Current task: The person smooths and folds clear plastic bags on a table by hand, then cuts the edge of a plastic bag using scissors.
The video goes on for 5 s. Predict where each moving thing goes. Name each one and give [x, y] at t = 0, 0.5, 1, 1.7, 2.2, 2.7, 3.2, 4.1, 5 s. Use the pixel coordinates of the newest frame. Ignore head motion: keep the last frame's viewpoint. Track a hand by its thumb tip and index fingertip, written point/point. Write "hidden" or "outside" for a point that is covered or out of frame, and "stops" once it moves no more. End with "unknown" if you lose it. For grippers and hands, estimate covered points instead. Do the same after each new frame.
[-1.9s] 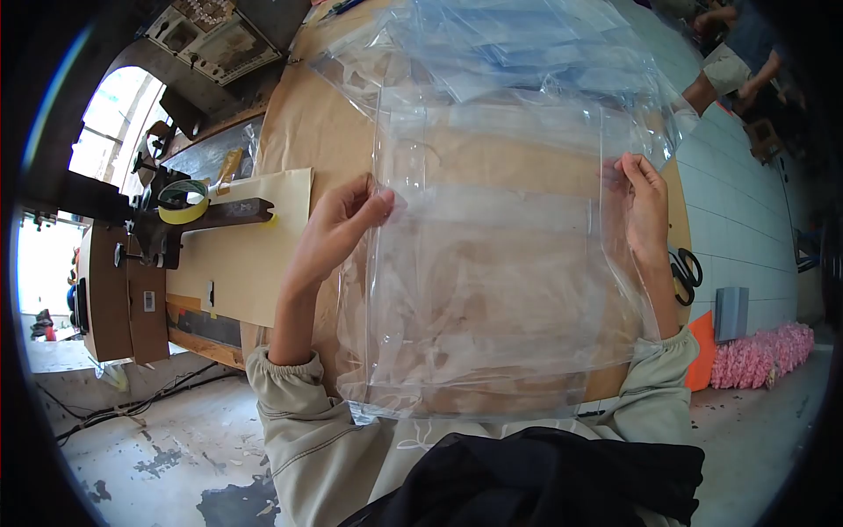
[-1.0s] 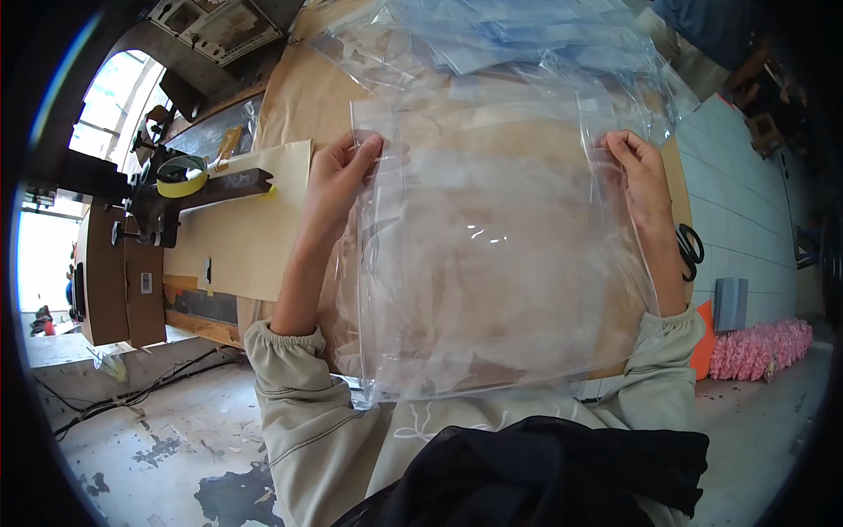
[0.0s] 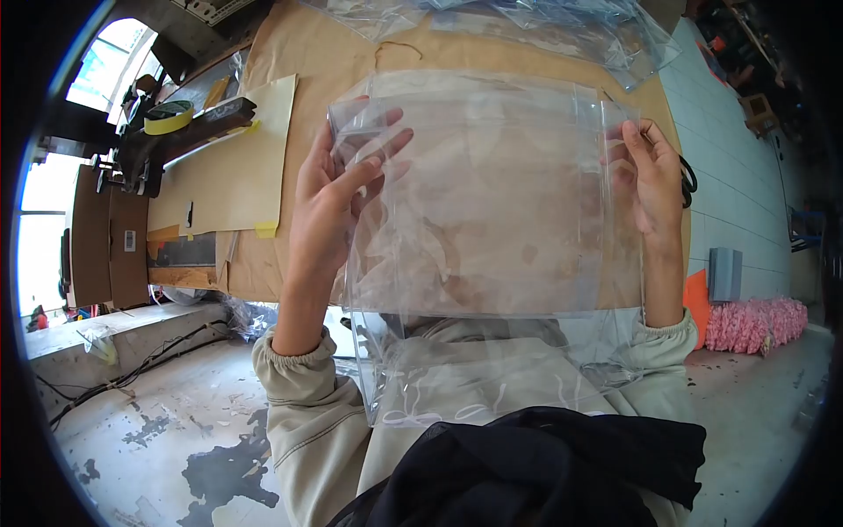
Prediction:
clear plastic bag: [490, 237] [483, 232] [476, 157] [468, 140] [470, 153] [478, 157] [476, 166] [467, 163] [477, 152]
left hand: [376, 148]/[367, 105] [368, 123]/[365, 104] [404, 66]/[368, 27] [447, 237]/[475, 167] [332, 325]/[299, 238] [388, 270]/[361, 261] [388, 287]/[388, 259] [364, 280]/[384, 246] [400, 240]/[407, 209]
right hand: [625, 122]/[619, 125] [625, 116]/[629, 105] [572, 75]/[567, 47] unknown

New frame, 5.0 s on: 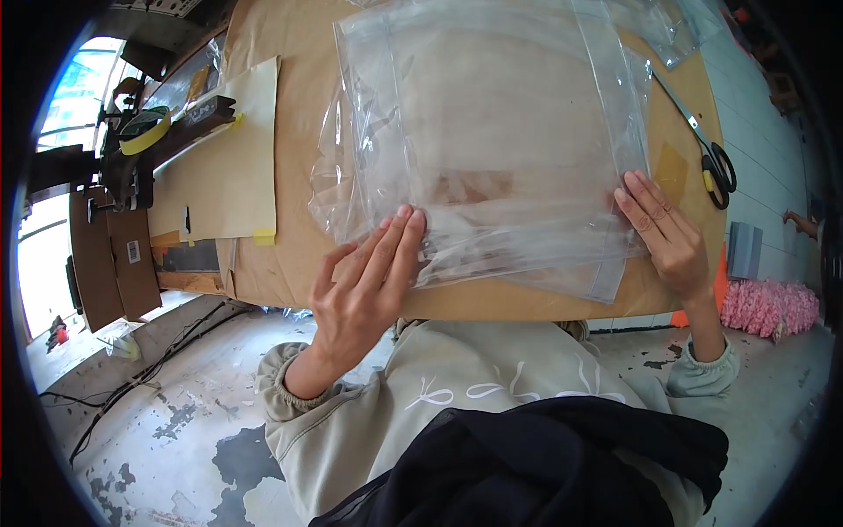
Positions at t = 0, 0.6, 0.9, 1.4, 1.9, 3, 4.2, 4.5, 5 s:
clear plastic bag: [498, 145] [499, 129] [497, 127] [498, 130] [498, 128] [504, 112] [483, 163] [483, 166] [502, 168]
clear plastic bag: [468, 169] [468, 169] [468, 169] [468, 169] [468, 169] [468, 169] [468, 169] [502, 134] [662, 95]
left hand: [410, 248]/[415, 217] [458, 231]/[453, 205] [455, 235]/[491, 201] [462, 267]/[497, 220] [497, 252]/[508, 217] [502, 226]/[501, 161] [475, 129]/[453, 59] [523, 316]/[566, 226] [483, 330]/[546, 276]
right hand: [638, 217]/[621, 189] [606, 222]/[590, 188] [610, 222]/[581, 193] [624, 224]/[580, 198] [636, 284]/[592, 193] [592, 140]/[610, 107] [633, 108]/[641, 81] [654, 81]/[651, 74] unknown

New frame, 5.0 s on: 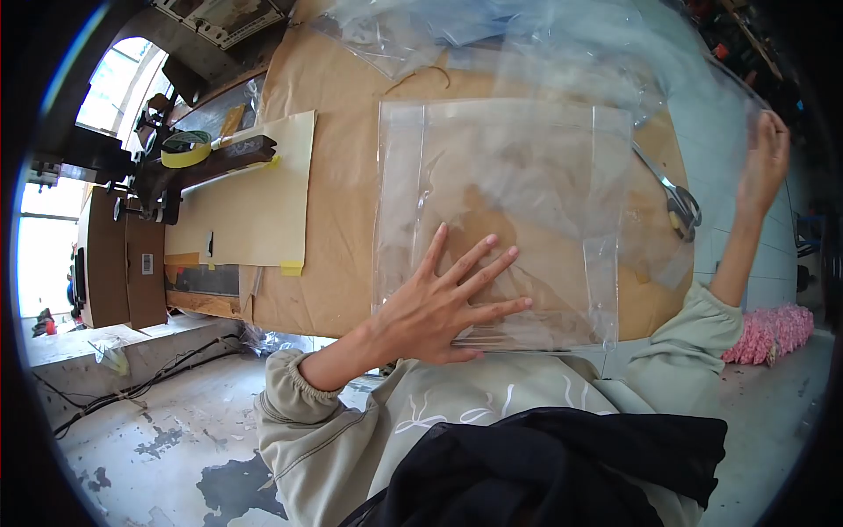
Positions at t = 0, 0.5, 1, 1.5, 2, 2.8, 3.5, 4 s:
clear plastic bag: [498, 221] [502, 199] stops
clear plastic bag: [632, 152] [757, 135] [778, 128] [746, 119] [740, 109] [736, 109] [727, 105] [724, 108]
left hand: [482, 356]/[534, 305] [503, 325]/[537, 263] unknown

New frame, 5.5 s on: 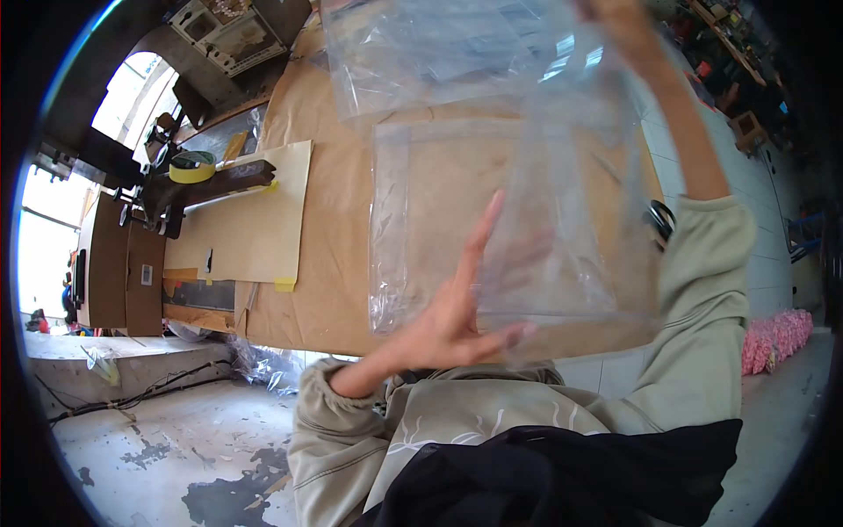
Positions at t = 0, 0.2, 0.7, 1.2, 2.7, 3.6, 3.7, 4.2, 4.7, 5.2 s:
clear plastic bag: [481, 221] [481, 221] [481, 221] [481, 221] [481, 221] [481, 221] [481, 221] [469, 234] [458, 234] [455, 246]
clear plastic bag: [573, 198] [515, 212] [523, 232] [484, 256] [474, 206] [459, 216] [457, 214] [466, 242] [455, 239] [454, 238]
left hand: [531, 321]/[497, 195] [495, 318]/[461, 245] [439, 331]/[441, 289] [383, 347]/[353, 313] [372, 264]/[339, 219] [354, 292]/[350, 276] [347, 291]/[341, 275] [363, 312]/[341, 277] [373, 313]/[350, 277] [370, 294]/[336, 255]
right hand: outside [475, 99]/[469, 74] [497, 360]/[484, 324] [676, 303]/[667, 292] [591, 284]/[586, 263] [548, 272]/[560, 237] [569, 264]/[571, 240] [594, 296]/[585, 294] [587, 251]/[581, 243] [528, 286]/[548, 242]

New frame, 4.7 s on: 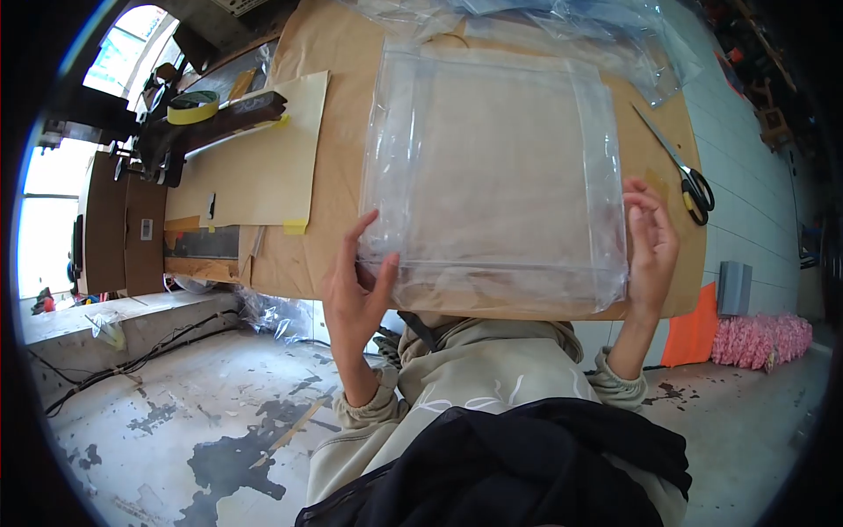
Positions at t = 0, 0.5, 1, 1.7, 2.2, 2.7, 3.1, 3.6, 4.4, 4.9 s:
clear plastic bag: [494, 179] [494, 178] [489, 177] [438, 177] [485, 156] [496, 163] [498, 171] [502, 175] stops
left hand: [395, 259]/[370, 217] [393, 237]/[356, 192] [366, 225]/[354, 193] [298, 217]/[297, 192] [278, 110]/[265, 70] [345, 224]/[335, 185] [388, 256]/[364, 203] [416, 264]/[356, 201] [361, 257]/[382, 215] [477, 262]/[452, 230]
right hand: [633, 209]/[627, 200] [568, 240]/[594, 194] [643, 221]/[643, 195] [614, 232]/[619, 206] [686, 205]/[663, 173] [627, 268]/[621, 232] [620, 262]/[629, 230] [602, 275]/[616, 241] [651, 259]/[641, 243] [508, 266]/[504, 233]

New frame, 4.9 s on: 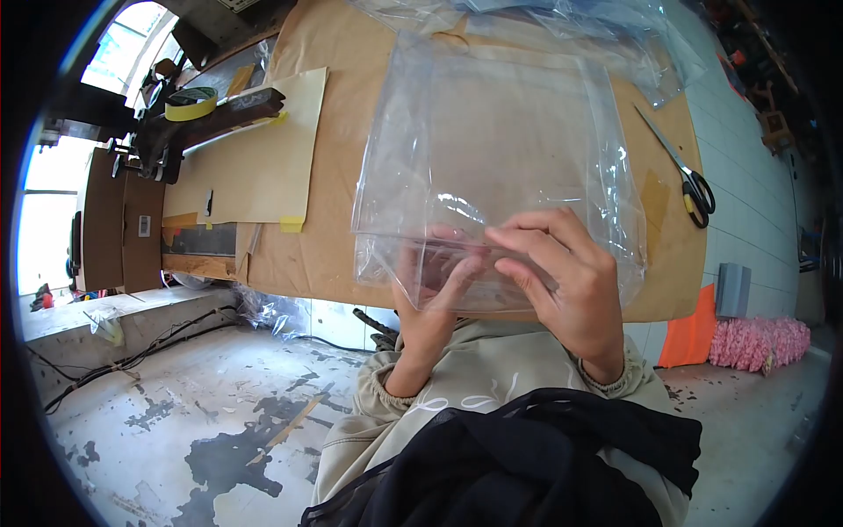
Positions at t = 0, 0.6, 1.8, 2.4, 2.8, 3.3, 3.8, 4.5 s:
clear plastic bag: [494, 178] [494, 178] [449, 185] [491, 151] stops
clear plastic bag: [498, 178] [497, 180] [691, 166] [692, 142] [684, 190] [631, 226] [609, 198] [600, 188]
left hand: [474, 263]/[449, 230] [479, 272]/[454, 235] [325, 213]/[289, 157] [533, 228]/[520, 142] [554, 269]/[562, 203] [581, 272]/[561, 216] [566, 312]/[568, 313] [491, 98]/[490, 104]
right hand: [506, 267]/[502, 234] [502, 261]/[508, 250] [818, 204]/[816, 194] [769, 243]/[764, 234] [743, 284]/[734, 285] [594, 275]/[588, 228] [535, 111]/[528, 81] [512, 111]/[503, 89]

